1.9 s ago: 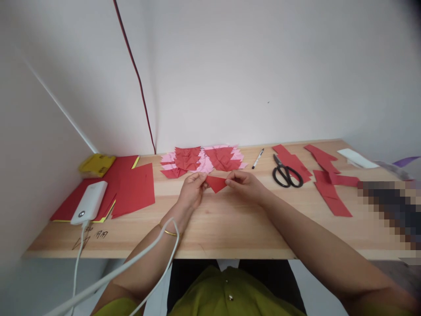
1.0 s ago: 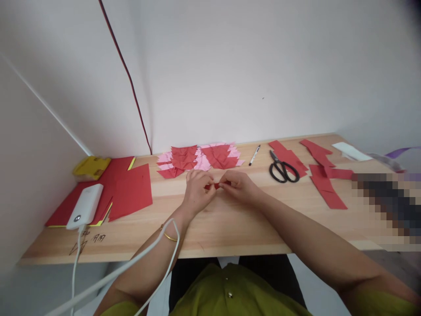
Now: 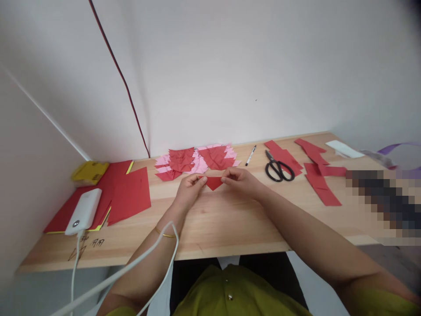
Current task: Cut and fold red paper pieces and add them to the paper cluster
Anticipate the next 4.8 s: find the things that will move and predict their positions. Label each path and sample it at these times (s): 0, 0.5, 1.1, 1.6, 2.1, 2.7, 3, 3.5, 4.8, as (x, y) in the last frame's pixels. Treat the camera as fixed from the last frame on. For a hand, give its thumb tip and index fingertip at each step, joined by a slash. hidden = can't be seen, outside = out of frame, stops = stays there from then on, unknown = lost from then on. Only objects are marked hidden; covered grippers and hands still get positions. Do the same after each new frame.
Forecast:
folded red paper triangle: (213, 183) (216, 186) (212, 183) (211, 180) (221, 187) (212, 179) (212, 183) (211, 188) (211, 177)
left hand: (207, 178)/(207, 180) (211, 181)/(212, 186) (205, 177)/(204, 184) (205, 176)/(205, 183) (216, 184)/(214, 189) (209, 179)/(208, 181) (212, 183)/(212, 181) (211, 181)/(210, 184) (215, 184)/(214, 182)
right hand: (222, 179)/(224, 181) (223, 184)/(223, 186) (221, 179)/(221, 180) (220, 179)/(223, 182) (216, 184)/(219, 186) (218, 184)/(219, 184) (221, 180)/(221, 181) (217, 185)/(220, 189) (220, 180)/(220, 182)

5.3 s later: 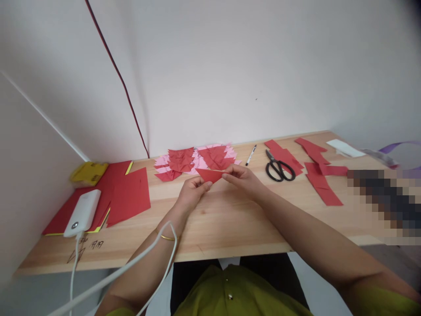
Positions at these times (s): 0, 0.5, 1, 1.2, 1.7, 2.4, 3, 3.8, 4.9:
folded red paper triangle: (210, 176) (214, 177) (208, 175) (211, 177) (214, 177) (214, 178) (214, 183) stops
left hand: (212, 183)/(208, 188) (216, 187)/(214, 188) (212, 183)/(208, 188) (215, 187)/(212, 188) (210, 183)/(208, 184) (212, 184)/(211, 183) (211, 182)/(211, 180) (215, 184)/(214, 184) (212, 181)/(210, 183)
right hand: (223, 175)/(227, 179) (216, 185)/(213, 183) (231, 166)/(232, 170) (217, 184)/(214, 184) (215, 186)/(210, 187) (215, 188)/(211, 187) (218, 183)/(217, 180) (220, 184)/(220, 185) (227, 183)/(224, 184)

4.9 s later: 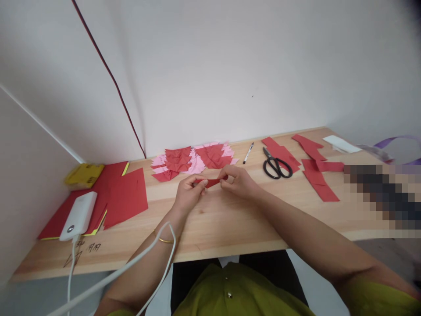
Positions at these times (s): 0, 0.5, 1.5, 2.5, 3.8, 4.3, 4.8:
right hand: (224, 181)/(222, 183) (226, 179)/(225, 180) (220, 183)/(219, 187) (220, 176)/(223, 179) (214, 185)/(218, 187) stops

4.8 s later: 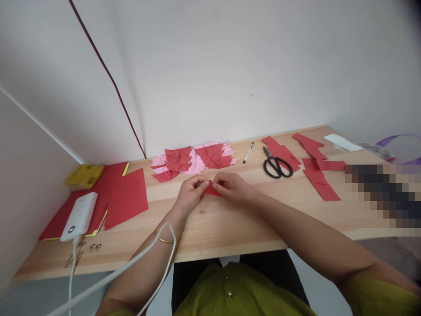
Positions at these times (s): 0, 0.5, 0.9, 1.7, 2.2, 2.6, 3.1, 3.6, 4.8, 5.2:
folded red paper triangle: (210, 189) (208, 188) (203, 184) (212, 188) (216, 181) (212, 175) (209, 177) (208, 177) (212, 186) (213, 184)
left hand: (209, 182)/(209, 185) (209, 182)/(209, 184) (200, 176)/(199, 178) (211, 184)/(212, 185) (204, 180)/(204, 182) (201, 176)/(202, 171) (206, 181)/(209, 180) (203, 179)/(208, 177) (206, 181)/(204, 170) (207, 182)/(206, 174)
right hand: (215, 186)/(218, 190) (215, 187)/(218, 191) (216, 187)/(219, 191) (214, 184)/(216, 185) (219, 173)/(223, 177) (220, 171)/(224, 174) (217, 173)/(218, 179) (215, 178)/(217, 180) (215, 184)/(215, 170) (215, 181)/(213, 170)

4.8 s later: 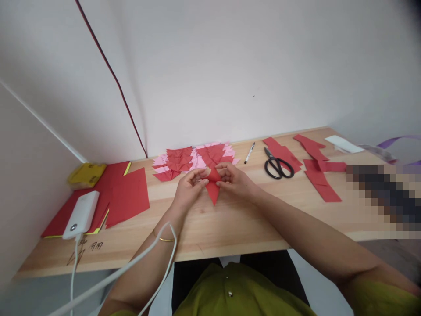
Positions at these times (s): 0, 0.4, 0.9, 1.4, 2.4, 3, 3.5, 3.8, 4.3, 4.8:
folded red paper triangle: (213, 186) (215, 184) (213, 186) (203, 180) (203, 180) (205, 179) (203, 180) stops
left hand: (208, 181)/(205, 170) (209, 182)/(207, 174) (218, 194)/(219, 186) (209, 180)/(207, 177) (209, 179)/(207, 171) (206, 175)/(210, 175) (210, 181)/(211, 176) stops
right hand: (217, 184)/(216, 170) (217, 180)/(215, 170) (218, 184)/(212, 174) (217, 183)/(214, 176) (216, 187)/(211, 185) (215, 181)/(218, 183) (216, 180)/(218, 185) stops

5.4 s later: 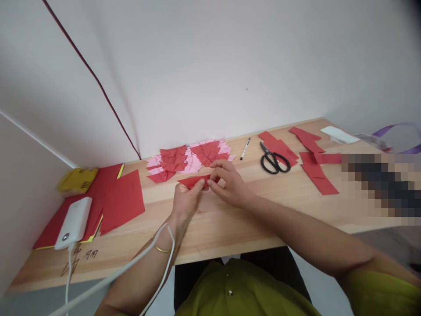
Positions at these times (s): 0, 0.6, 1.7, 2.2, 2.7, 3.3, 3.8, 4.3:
folded red paper triangle: (196, 182) (202, 181) (204, 179) (205, 178) (207, 179) (205, 179) (204, 179) (201, 174)
left hand: (205, 181)/(207, 180) (212, 186)/(213, 182) (210, 183)/(212, 181) (209, 182)/(212, 187) (213, 186)/(210, 189) (212, 186)/(210, 184) (205, 179)/(202, 180) (201, 178)/(198, 175)
right hand: (211, 181)/(212, 183) (214, 179)/(215, 183) (214, 177)/(217, 181) (214, 175)/(218, 180) (215, 170)/(212, 179) (211, 178)/(215, 185) (210, 188)/(211, 185) (213, 180)/(212, 173)

